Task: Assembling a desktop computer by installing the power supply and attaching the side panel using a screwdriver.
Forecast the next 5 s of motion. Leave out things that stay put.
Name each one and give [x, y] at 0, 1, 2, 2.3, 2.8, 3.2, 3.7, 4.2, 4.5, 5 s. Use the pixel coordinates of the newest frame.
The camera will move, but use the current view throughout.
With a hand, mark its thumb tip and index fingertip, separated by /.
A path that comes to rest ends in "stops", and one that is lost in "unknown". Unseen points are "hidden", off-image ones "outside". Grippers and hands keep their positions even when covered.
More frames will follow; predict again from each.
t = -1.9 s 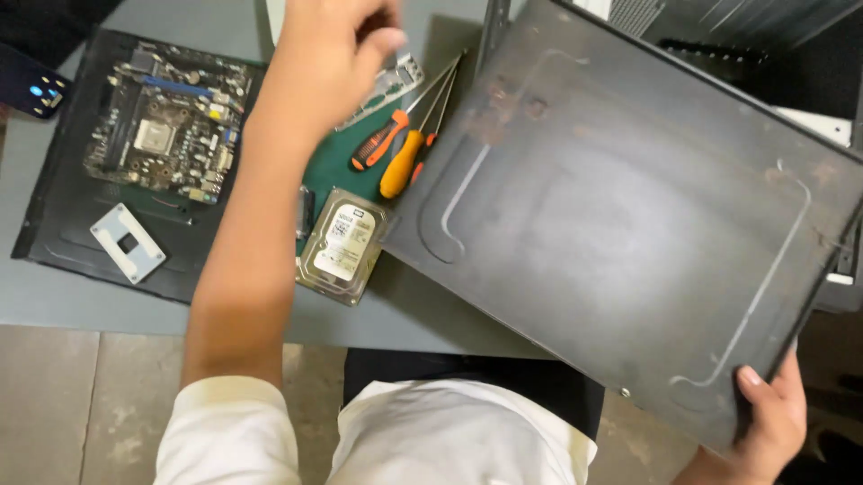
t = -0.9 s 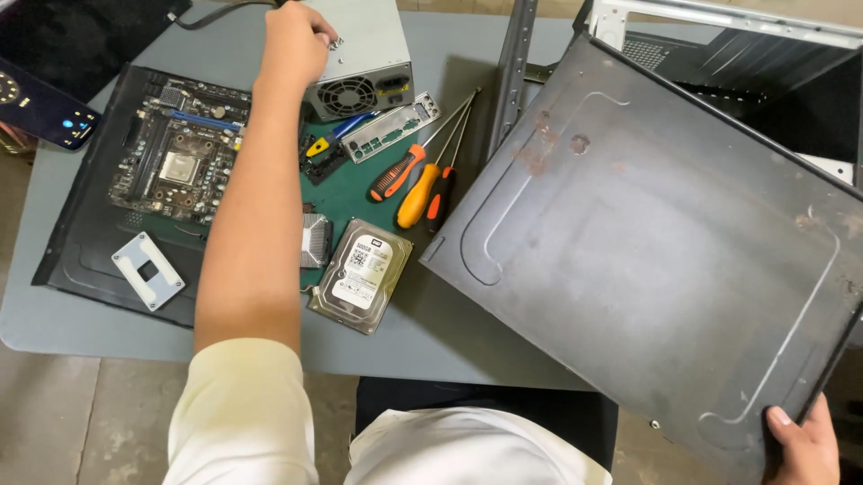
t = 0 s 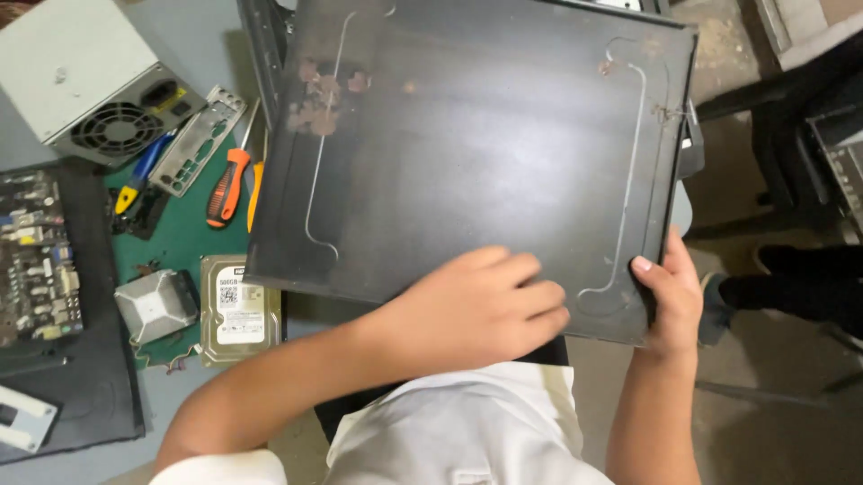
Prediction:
dark metal computer side panel: [472, 155] [490, 166] [482, 156] [482, 156] [473, 153] [475, 129] [577, 56] [620, 23] stops
paintbrush with blue and yellow handle: hidden hidden hidden hidden [678, 204] outside outside [854, 162] [797, 149] outside
left hand: [541, 306]/[536, 319] [319, 280]/[307, 282] [339, 381]/[322, 363] [333, 342]/[337, 333] [507, 275]/[518, 273] [530, 271]/[507, 225] [570, 146]/[563, 106] outside/[495, 70] outside outside
right hand: [639, 260]/[636, 214] [688, 256]/[659, 193] [687, 253]/[666, 232] [666, 219]/[659, 205] [669, 245]/[677, 209] outside outside outside outside outside

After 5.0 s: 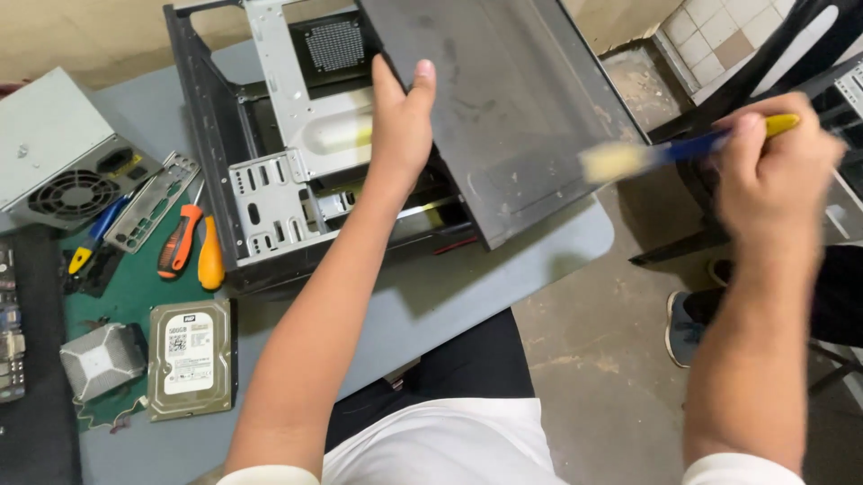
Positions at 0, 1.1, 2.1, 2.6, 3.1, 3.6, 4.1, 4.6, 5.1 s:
dark metal computer side panel: [496, 78] [502, 90] [504, 83] [510, 92] [502, 90] [497, 93] [501, 92] [503, 88] [511, 95]
paintbrush with blue and yellow handle: [688, 147] [652, 109] [579, 21] [602, 59] [537, 21] outside outside outside outside
left hand: [421, 62]/[400, 43] [428, 67]/[426, 64] [421, 60]/[427, 58] [425, 61]/[415, 53] [420, 62]/[429, 88] [423, 71]/[425, 69] [423, 74]/[428, 79] [426, 77]/[429, 74] [421, 67]/[434, 84]
right hand: [753, 113]/[734, 124] [710, 86]/[693, 97] outside [622, 7]/[632, 22] outside outside outside outside outside

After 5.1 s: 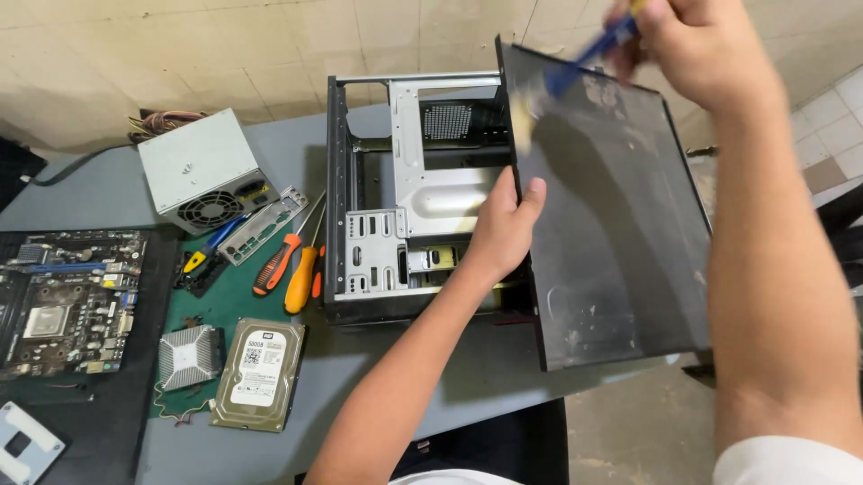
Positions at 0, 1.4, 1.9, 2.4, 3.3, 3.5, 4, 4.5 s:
paintbrush with blue and yellow handle: [587, 57] [773, 329] [801, 282] [677, 265] [778, 178] [792, 141] [706, 120] [635, 101]
left hand: [538, 176]/[541, 187] [543, 186]/[547, 167] [538, 190]/[540, 174] [535, 189]/[538, 171] [536, 189]/[537, 173] [538, 189]/[539, 175] [538, 188]/[538, 181] [537, 192]/[536, 182]
right hand: outside/[622, 24] [860, 303]/[829, 312] outside/[852, 267] [755, 217]/[724, 232] [844, 146]/[827, 146] [795, 123]/[781, 130] [756, 81]/[750, 90] [716, 59]/[687, 78]

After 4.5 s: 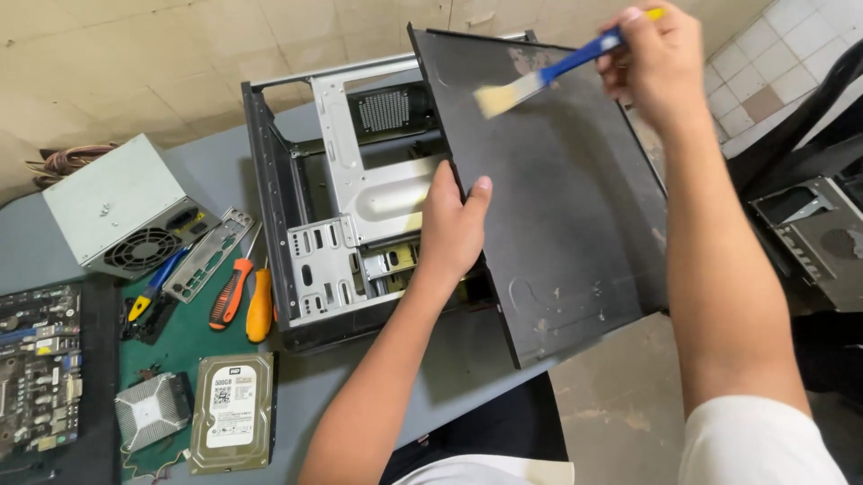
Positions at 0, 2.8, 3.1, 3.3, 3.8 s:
paintbrush with blue and yellow handle: [569, 63] [682, 15] [674, 36] [540, 13] [595, 182]
left hand: [483, 177]/[482, 166] [485, 174]/[486, 160] [486, 172]/[486, 162] [486, 186]/[487, 159] [470, 163]/[479, 169]
right hand: [643, 7]/[617, 31] [708, 2]/[693, 42] outside/[709, 32] outside/[595, 7] [622, 82]/[603, 111]

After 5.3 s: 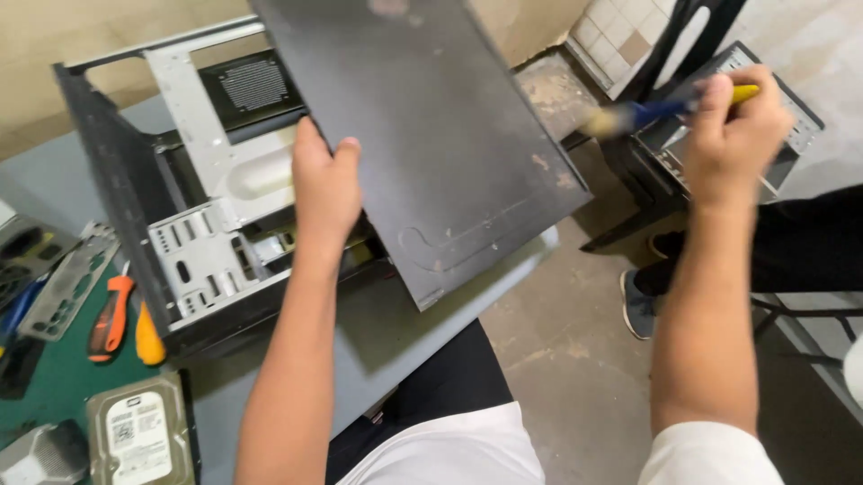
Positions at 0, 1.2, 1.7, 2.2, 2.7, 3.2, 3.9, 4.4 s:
dark metal computer side panel: [421, 121] [419, 122] [423, 126] [430, 134] [410, 113] [401, 121] stops
paintbrush with blue and yellow handle: [667, 108] [602, 34] outside [514, 18] [558, 16] [644, 148] [541, 186] [524, 241]
left hand: [348, 140]/[344, 117] [346, 138]/[345, 120] [350, 140]/[350, 116] [355, 142]/[355, 130] [346, 138]/[341, 133] [337, 137]/[331, 130] [336, 136]/[328, 123] [340, 140]/[316, 114]
right hand: [706, 85]/[688, 100] outside/[611, 19] outside outside outside [648, 89]/[666, 119] [608, 145]/[579, 171] [598, 183]/[588, 203]

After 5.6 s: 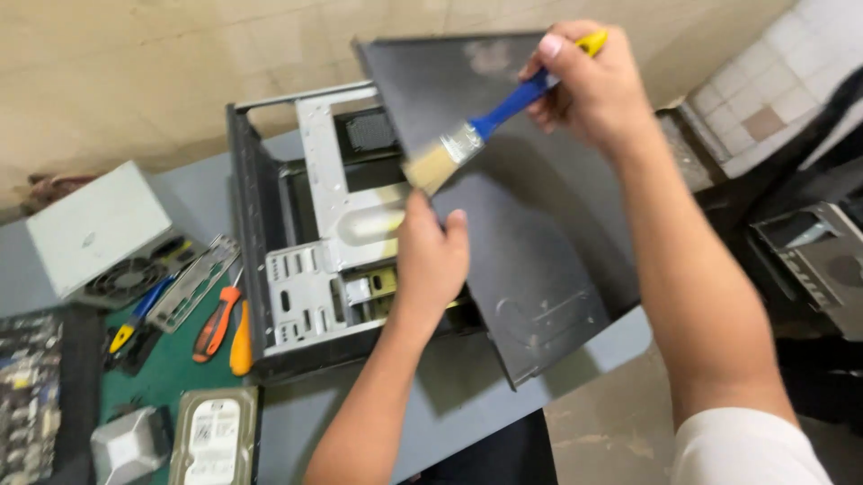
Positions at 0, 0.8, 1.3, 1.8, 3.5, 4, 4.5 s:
dark metal computer side panel: [519, 195] [513, 198] [525, 201] [525, 203] [502, 195] [513, 225] [496, 278]
paintbrush with blue and yellow handle: [510, 108] [563, 47] [593, 14] [589, 24] hidden hidden hidden
left hand: [452, 213]/[443, 205] [446, 212]/[440, 208] [449, 213]/[442, 218] [448, 215]/[440, 221] [442, 209]/[439, 210] [445, 245]/[428, 206] [350, 312]/[337, 281]
right hand: [543, 33]/[537, 57] outside/[629, 5] outside [621, 14]/[630, 30] unknown

